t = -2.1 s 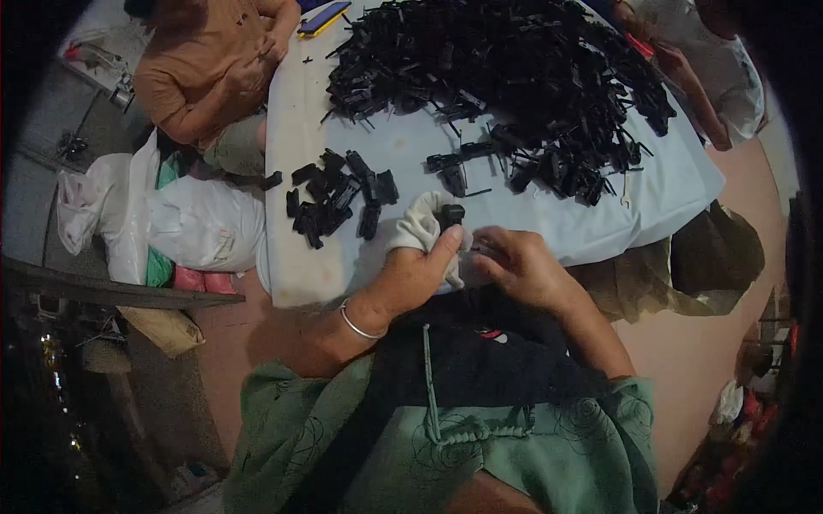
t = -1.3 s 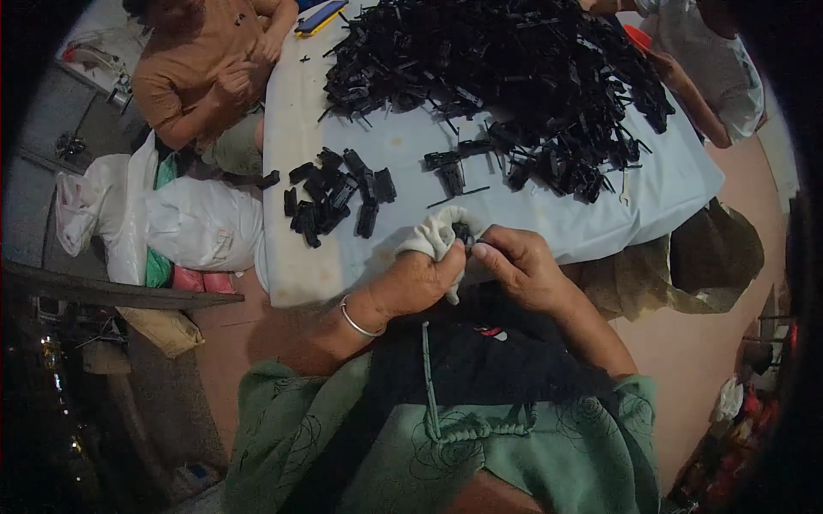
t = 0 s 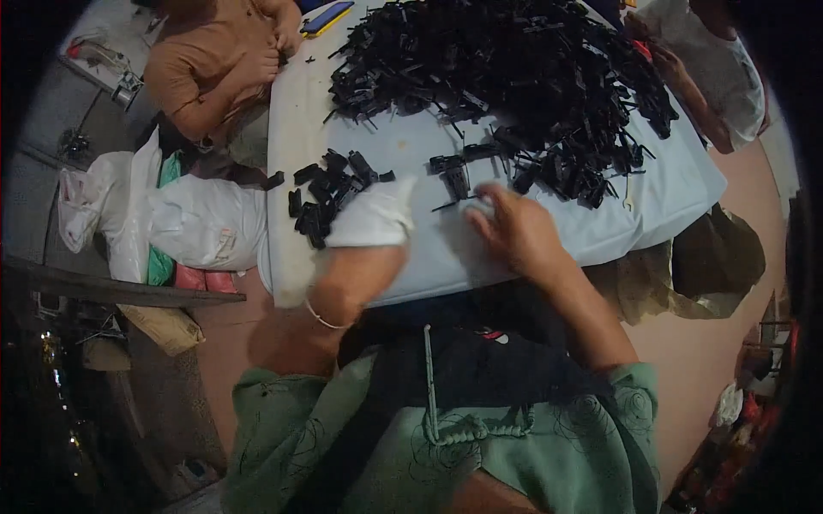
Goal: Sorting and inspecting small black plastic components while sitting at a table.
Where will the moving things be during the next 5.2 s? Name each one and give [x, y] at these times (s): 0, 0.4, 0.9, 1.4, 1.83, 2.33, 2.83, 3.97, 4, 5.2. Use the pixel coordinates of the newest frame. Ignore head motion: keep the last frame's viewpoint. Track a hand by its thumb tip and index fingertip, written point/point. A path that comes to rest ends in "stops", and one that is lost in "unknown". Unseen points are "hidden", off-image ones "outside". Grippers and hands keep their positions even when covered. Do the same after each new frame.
small black plastic component: [458, 184] [458, 212] [476, 237] [473, 233] [454, 214] [469, 235] [396, 193] hidden hidden hidden
small black plastic component: [445, 163] [445, 163] [445, 163] [445, 163] [445, 163] [445, 163] [445, 163] [486, 218] [491, 222] [457, 205]
left hand: [412, 227]/[416, 194] [429, 219]/[433, 211] [478, 251]/[479, 224] [473, 247]/[473, 219] [456, 233]/[455, 200] [467, 249]/[473, 221] [383, 210]/[392, 178] [474, 235]/[479, 208] [476, 235]/[481, 207] [459, 218]/[454, 194]
right hand: [474, 215]/[484, 217] [491, 240]/[493, 232] [485, 228]/[495, 238] [477, 235]/[484, 256] [484, 247]/[488, 242] [478, 244]/[487, 254] [467, 203]/[481, 205] [469, 278]/[481, 250] [468, 276]/[479, 251] [485, 241]/[486, 243]

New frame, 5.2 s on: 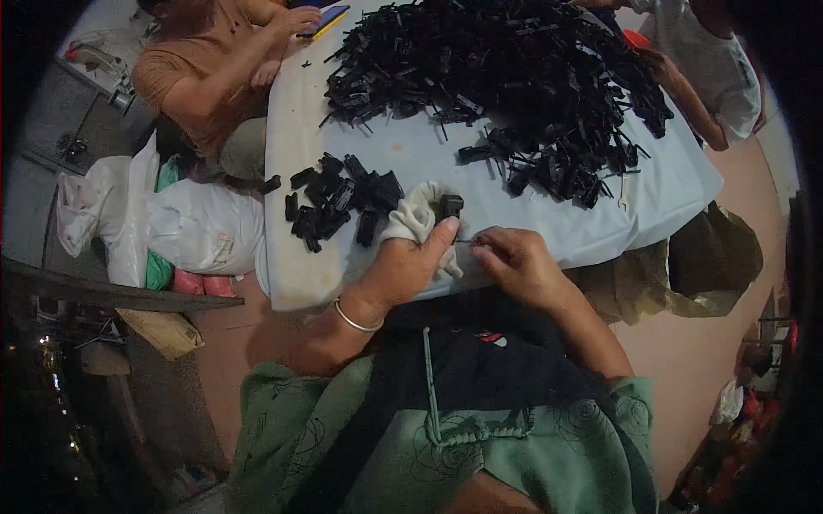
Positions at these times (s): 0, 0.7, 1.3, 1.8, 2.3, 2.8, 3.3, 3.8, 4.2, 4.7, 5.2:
small black plastic component: [451, 207] [472, 230] [400, 185] hidden hidden hidden hidden hidden hidden hidden hidden
small black plastic component: hidden hidden [507, 213] [478, 244] [477, 228] [472, 236] [449, 208] [464, 234] [458, 237] hidden hidden
small black plastic component: hidden hidden hidden [415, 191] [415, 191] [415, 191] [415, 191] [415, 191] [415, 191] [432, 192] [462, 222]
left hand: [454, 220]/[449, 196] [471, 248]/[476, 219] [395, 192]/[398, 166] [483, 258]/[490, 244] [473, 238]/[474, 216] [470, 248]/[471, 221] [451, 221]/[452, 200] [462, 251]/[470, 228] [455, 255]/[461, 229] [413, 211]/[407, 190] [470, 240]/[475, 214]
right hand: [481, 242]/[482, 244] [475, 240]/[484, 255] [502, 213]/[507, 196] [489, 246]/[482, 239] [473, 258]/[480, 251] [477, 240]/[484, 256] [477, 243]/[475, 233] [479, 237]/[486, 239] [458, 244]/[464, 258] [461, 233]/[464, 225] [474, 217]/[487, 226]

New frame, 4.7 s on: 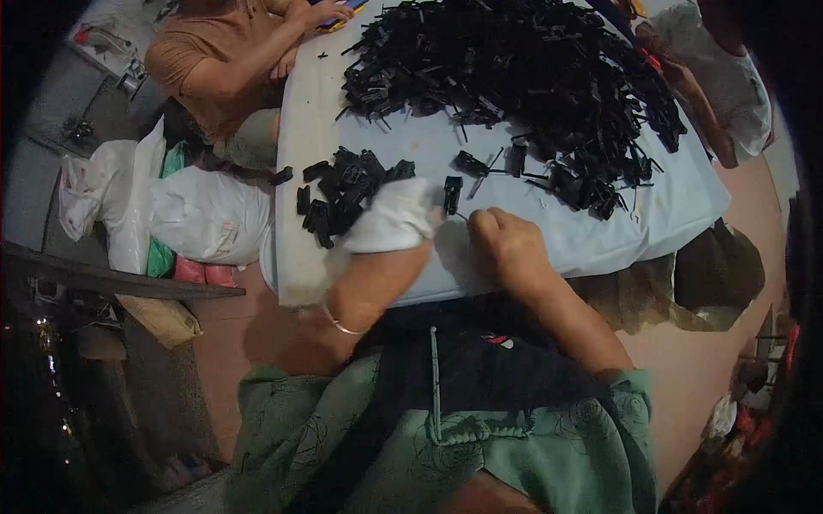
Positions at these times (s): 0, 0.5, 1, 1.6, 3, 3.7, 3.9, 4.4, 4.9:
small black plastic component: [453, 194] [484, 227] [491, 226] [488, 222] [480, 228] [405, 184] [397, 185] [442, 204] [475, 222]
small black plastic component: [516, 159] [516, 159] [516, 159] [516, 159] [516, 159] [509, 166] [511, 168] [538, 176] [538, 176]
left hand: [428, 212]/[423, 190] [485, 244]/[491, 218] [483, 240]/[487, 218] [482, 237]/[482, 210] [473, 248]/[474, 216] [411, 198]/[417, 176] [400, 196]/[404, 178] [431, 217]/[444, 194] [460, 235]/[465, 210]
right hand: [475, 236]/[478, 228] [489, 221]/[501, 230] [489, 222]/[484, 244] [492, 225]/[487, 239] [473, 237]/[477, 254] [500, 199]/[500, 184] [499, 202]/[501, 186] [479, 225]/[480, 237] [464, 231]/[470, 247]

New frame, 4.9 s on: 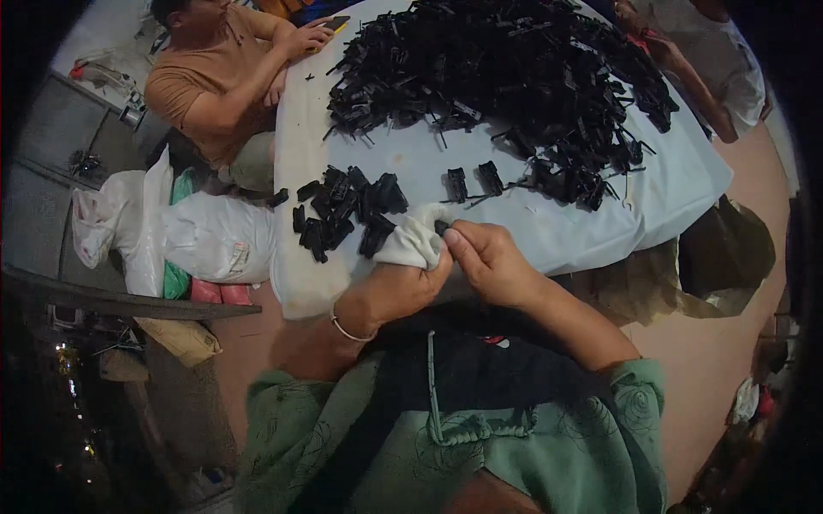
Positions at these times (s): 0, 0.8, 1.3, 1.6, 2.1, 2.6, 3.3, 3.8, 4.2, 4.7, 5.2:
small black plastic component: [455, 184] [475, 186] [485, 198] [491, 207] [488, 214] [485, 221] [462, 203] [478, 223] [464, 222] [450, 208] hidden
small black plastic component: [489, 179] [489, 179] [489, 179] [489, 179] [489, 179] [489, 179] [489, 179] [489, 179] [489, 179] [503, 184] [509, 194]
left hand: [443, 241]/[447, 216] [473, 192]/[462, 184] [476, 201]/[477, 190] [484, 217]/[482, 201] [483, 231]/[492, 214] [485, 237]/[488, 213] [464, 222]/[463, 190] [476, 235]/[480, 211] [462, 238]/[467, 217] [446, 220]/[457, 202] [384, 186]/[377, 164]
right hand: [448, 237]/[457, 252] [486, 217]/[482, 198] [502, 231]/[508, 222] [498, 234]/[500, 223] [488, 233]/[495, 219] [492, 224]/[494, 243] [496, 239]/[497, 229] [485, 236]/[491, 254] [499, 225]/[505, 234] [522, 213]/[521, 200] [525, 230]/[524, 216]

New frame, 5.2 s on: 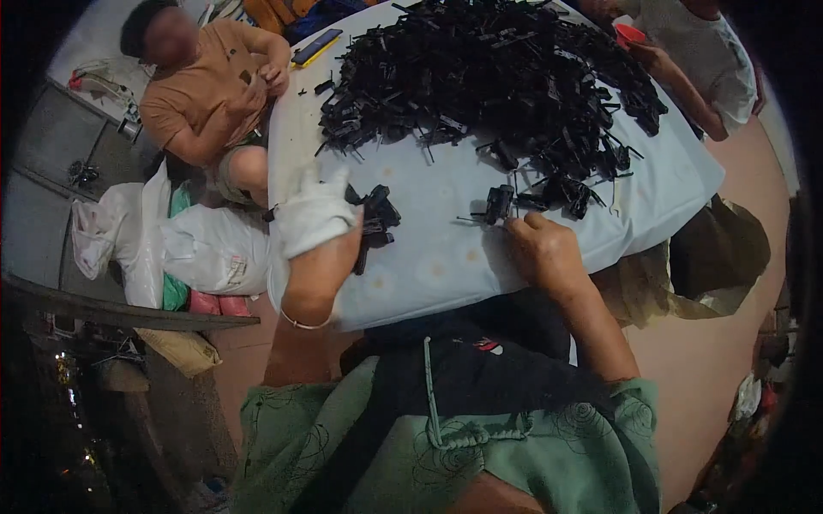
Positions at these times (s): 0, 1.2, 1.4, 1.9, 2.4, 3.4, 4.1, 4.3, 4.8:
small black plastic component: [495, 206] [478, 238] [469, 236] [469, 239] [444, 218] [466, 249] hidden hidden hidden
small black plastic component: hidden [503, 201] [503, 201] [503, 201] [503, 201] [503, 201] [489, 211] [485, 205] [486, 231]
left hand: [370, 202]/[363, 181] [475, 255]/[473, 230] [470, 251]/[465, 226] [466, 256]/[464, 231] [448, 230]/[445, 204] [451, 261]/[456, 235] [437, 223]/[439, 217] [434, 212]/[441, 207] [455, 235]/[469, 231]
right hand: [514, 240]/[512, 226] [476, 239]/[479, 258] [484, 246]/[481, 261] [474, 247]/[473, 269] [483, 258]/[481, 253] [484, 256]/[489, 267] [512, 233]/[515, 228] [516, 231]/[521, 227] [488, 271]/[496, 263]

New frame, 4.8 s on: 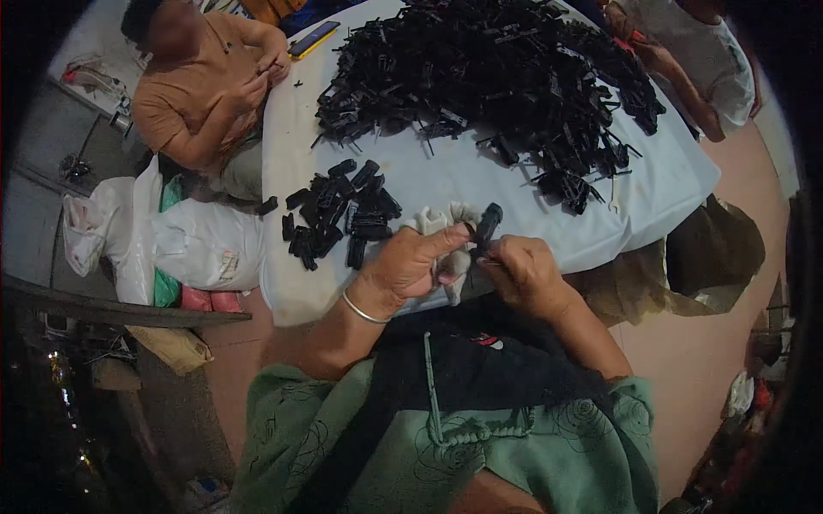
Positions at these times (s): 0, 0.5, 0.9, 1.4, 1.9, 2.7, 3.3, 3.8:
small black plastic component: [489, 224] [483, 230] [475, 235] [475, 236] [478, 238] [473, 233] [453, 237] [474, 253]
left hand: [457, 227]/[471, 224] [474, 237]/[480, 215] [474, 252]/[477, 226] [473, 253]/[472, 227] [470, 255]/[473, 229] [472, 247]/[470, 231] [435, 228]/[451, 223] [470, 273]/[483, 239]
right hand: [488, 264]/[496, 256] [462, 287]/[482, 270] [481, 238]/[491, 252] [481, 238]/[477, 259] [479, 239]/[471, 264] [485, 240]/[479, 266] [489, 276]/[484, 262] [485, 264]/[495, 254]

